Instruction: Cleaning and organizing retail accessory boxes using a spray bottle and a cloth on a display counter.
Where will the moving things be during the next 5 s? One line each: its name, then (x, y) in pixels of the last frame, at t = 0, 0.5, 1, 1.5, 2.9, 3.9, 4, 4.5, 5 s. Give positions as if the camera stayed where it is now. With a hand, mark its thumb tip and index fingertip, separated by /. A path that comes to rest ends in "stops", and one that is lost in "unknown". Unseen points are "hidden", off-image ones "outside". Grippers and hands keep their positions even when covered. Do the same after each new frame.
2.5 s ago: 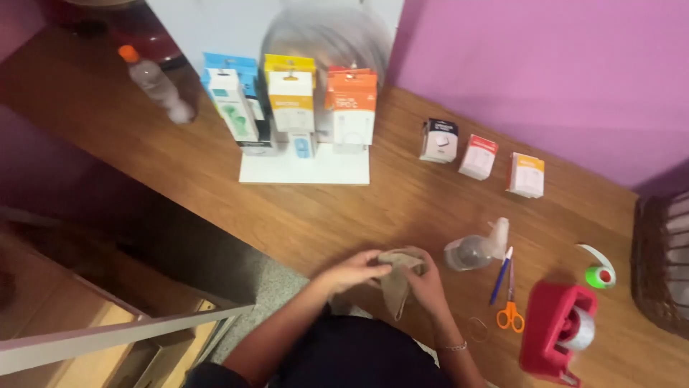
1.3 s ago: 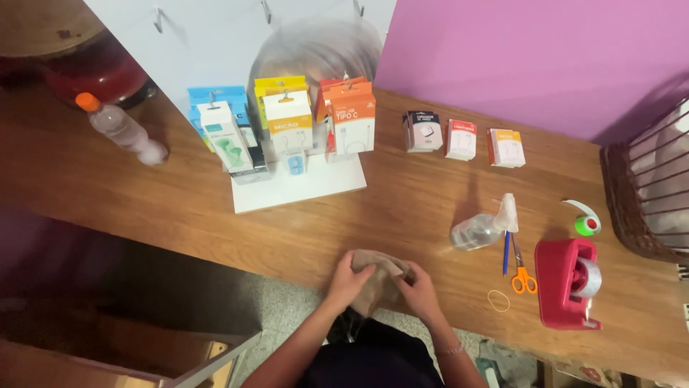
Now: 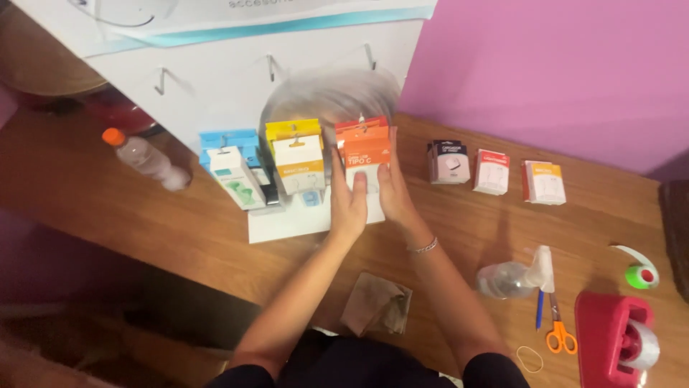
orange and white Tipo C cable boxes: (366, 160) (366, 162) (367, 166) (364, 162) (387, 191) (434, 256) stops
red Cable USB box: (358, 123) (358, 123) (358, 123) (358, 123) (358, 123) (358, 123) (362, 149) (372, 141) (377, 153)
left hand: (361, 173)/(333, 149) (374, 177)/(331, 149) (381, 178)/(336, 145) (384, 180)/(334, 147) (383, 208)/(355, 166) (374, 183)/(343, 158) (372, 174)/(335, 150) (359, 157)/(344, 142) (368, 159)/(357, 146)
right hand: (383, 164)/(392, 130) (386, 164)/(377, 134) (400, 160)/(386, 137) (393, 164)/(389, 131) (413, 188)/(422, 149) (444, 263)/(465, 248) (442, 263)/(462, 249) (443, 266)/(456, 252) (443, 267)/(455, 251)

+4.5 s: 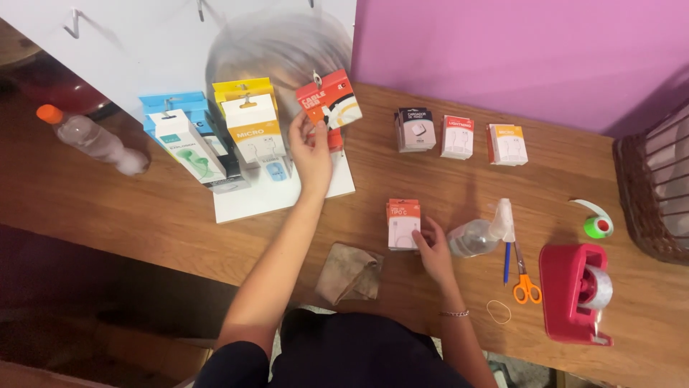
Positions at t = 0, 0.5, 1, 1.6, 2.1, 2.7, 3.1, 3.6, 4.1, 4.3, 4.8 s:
beige cleaning cloth: (350, 274) (350, 274) (350, 274) (350, 274) (350, 274) (359, 272) (366, 266) (346, 258) (325, 258) (333, 285) (386, 286)
orange and white Tipo C cable boxes: (404, 224) (404, 225) (403, 225) (419, 215) (414, 208) stops
red Cable USB box: (329, 102) (334, 112) (339, 124) (375, 201) (371, 200) (371, 200) (371, 200) (371, 200) (365, 199) (366, 210) (351, 237)
left hand: (321, 124)/(304, 109) (328, 122)/(317, 110) (326, 133)/(324, 122) (368, 202)/(361, 198) (354, 238)/(336, 219) (355, 270)/(349, 263) (367, 251)/(364, 245) (354, 244)/(348, 237) (329, 240)/(320, 236) (337, 268)/(329, 261) (388, 276)/(389, 262)
right hand: (415, 232)/(427, 218) (415, 232)/(427, 217) (416, 231)/(426, 217) (432, 225)/(437, 215) (408, 228)/(432, 206) (500, 265)/(533, 264) (478, 239)/(529, 218) (475, 237)/(547, 215) (363, 229)/(372, 174) (366, 235)/(370, 183) (386, 235)/(376, 211)

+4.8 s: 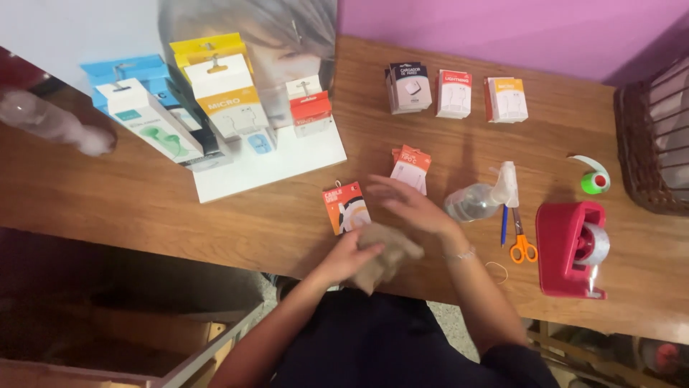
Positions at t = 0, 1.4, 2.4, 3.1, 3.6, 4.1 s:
beige cleaning cloth: (384, 255) (346, 244) (409, 248) (398, 268) (391, 295) (399, 281)
red Cable USB box: (347, 208) (333, 191) (362, 249) (364, 249) (373, 246) (375, 242)
left hand: (387, 246)/(387, 230) (298, 192)/(324, 160) (366, 263)/(375, 200) (367, 267)/(382, 205) (384, 262)/(384, 211) (387, 255)/(386, 204)
right hand: (383, 204)/(371, 179) (341, 250)/(342, 235) (403, 266)/(413, 239) (404, 283)/(396, 264) (397, 324)/(384, 315) (428, 279)/(378, 290)

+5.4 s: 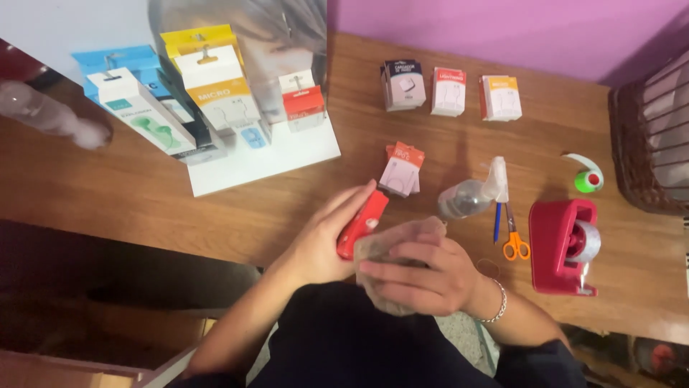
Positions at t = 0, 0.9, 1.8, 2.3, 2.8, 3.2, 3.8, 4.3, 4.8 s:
beige cleaning cloth: (392, 259) (398, 232) (392, 271) (387, 252) (389, 289) (417, 209) (358, 232) (341, 255) (382, 225)
red Cable USB box: (363, 224) (360, 231) (363, 237) (359, 233) (367, 227) (358, 237) (347, 192) (357, 193) (355, 208)
left hand: (371, 256)/(370, 187) (366, 255)/(372, 192) (371, 253)/(375, 198) (372, 248)/(369, 194) (376, 246)/(376, 189) (368, 259)/(367, 177) (316, 183)/(359, 177) (322, 189)/(373, 191) (337, 208)/(373, 204)
right hand: (412, 261)/(407, 247) (399, 245)/(392, 234) (388, 270)/(380, 264) (381, 262)/(387, 258) (412, 246)/(417, 245) (411, 208)/(415, 188) (357, 234)/(366, 229) (335, 257)/(343, 254) (371, 235)/(383, 224)

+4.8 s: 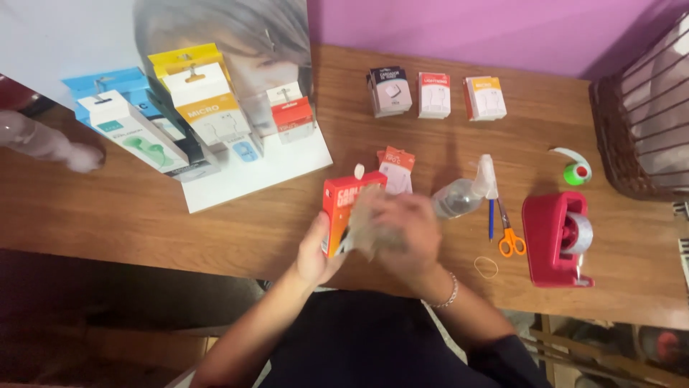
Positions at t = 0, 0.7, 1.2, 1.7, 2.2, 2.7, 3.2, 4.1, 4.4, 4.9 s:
beige cleaning cloth: (372, 223) (405, 205) (360, 213) (362, 234) (355, 239) (378, 222) (356, 255) (403, 185) (393, 200) (402, 249)
red Cable USB box: (344, 208) (347, 194) (341, 200) (336, 203) (337, 194) (352, 221) (337, 205) (357, 205) (349, 189) (356, 174)
left hand: (326, 209)/(362, 203) (310, 194)/(339, 178) (321, 187)/(365, 180) (322, 215)/(356, 182) (301, 190)/(359, 179) (344, 206)/(359, 179) (327, 180)/(333, 170) (335, 197)/(350, 187) (318, 181)/(334, 176) (330, 160)/(345, 165)
right hand: (362, 234)/(373, 222) (393, 200)/(407, 184) (353, 213)/(364, 205) (349, 244)/(363, 231) (343, 245)/(352, 238) (364, 239)/(378, 223) (347, 270)/(344, 265) (388, 166)/(393, 156) (384, 184)/(386, 174) (407, 256)/(400, 234)

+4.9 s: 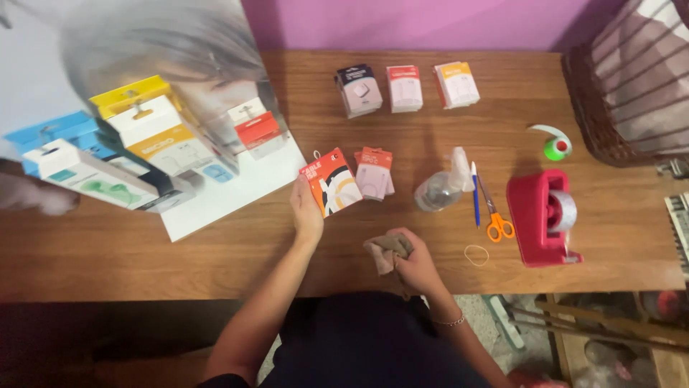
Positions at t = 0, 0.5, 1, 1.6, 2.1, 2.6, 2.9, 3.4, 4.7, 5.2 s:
beige cleaning cloth: (388, 252) (435, 235) (376, 272) (497, 249) (468, 180) (495, 217) (467, 260) (443, 229) (412, 207) (415, 216)
orange and white Tipo C cable boxes: (374, 174) (374, 174) (374, 174) (374, 174) (374, 174) (374, 174) (375, 167) (365, 182) (380, 183) (383, 206)
red Cable USB box: (332, 183) (397, 229) (356, 214) (546, 186) (466, 133) (463, 142) stops
left hand: (303, 174)/(319, 176) (374, 205)/(384, 216) (326, 204)/(345, 211) (401, 152)/(401, 141) (358, 93)/(368, 69) (378, 121)/(355, 87) (392, 186)/(355, 152) (388, 210)/(350, 167) (369, 204)/(366, 163) (379, 214)/(388, 192)
right hand: (394, 259)/(383, 238) (423, 232)/(427, 219) (366, 270)/(372, 242) (521, 216)/(515, 214) (471, 139)/(462, 152) (500, 173)/(483, 186) (497, 221)/(467, 230) (447, 212)/(457, 193) (414, 206)/(416, 193) (417, 206)/(422, 202)

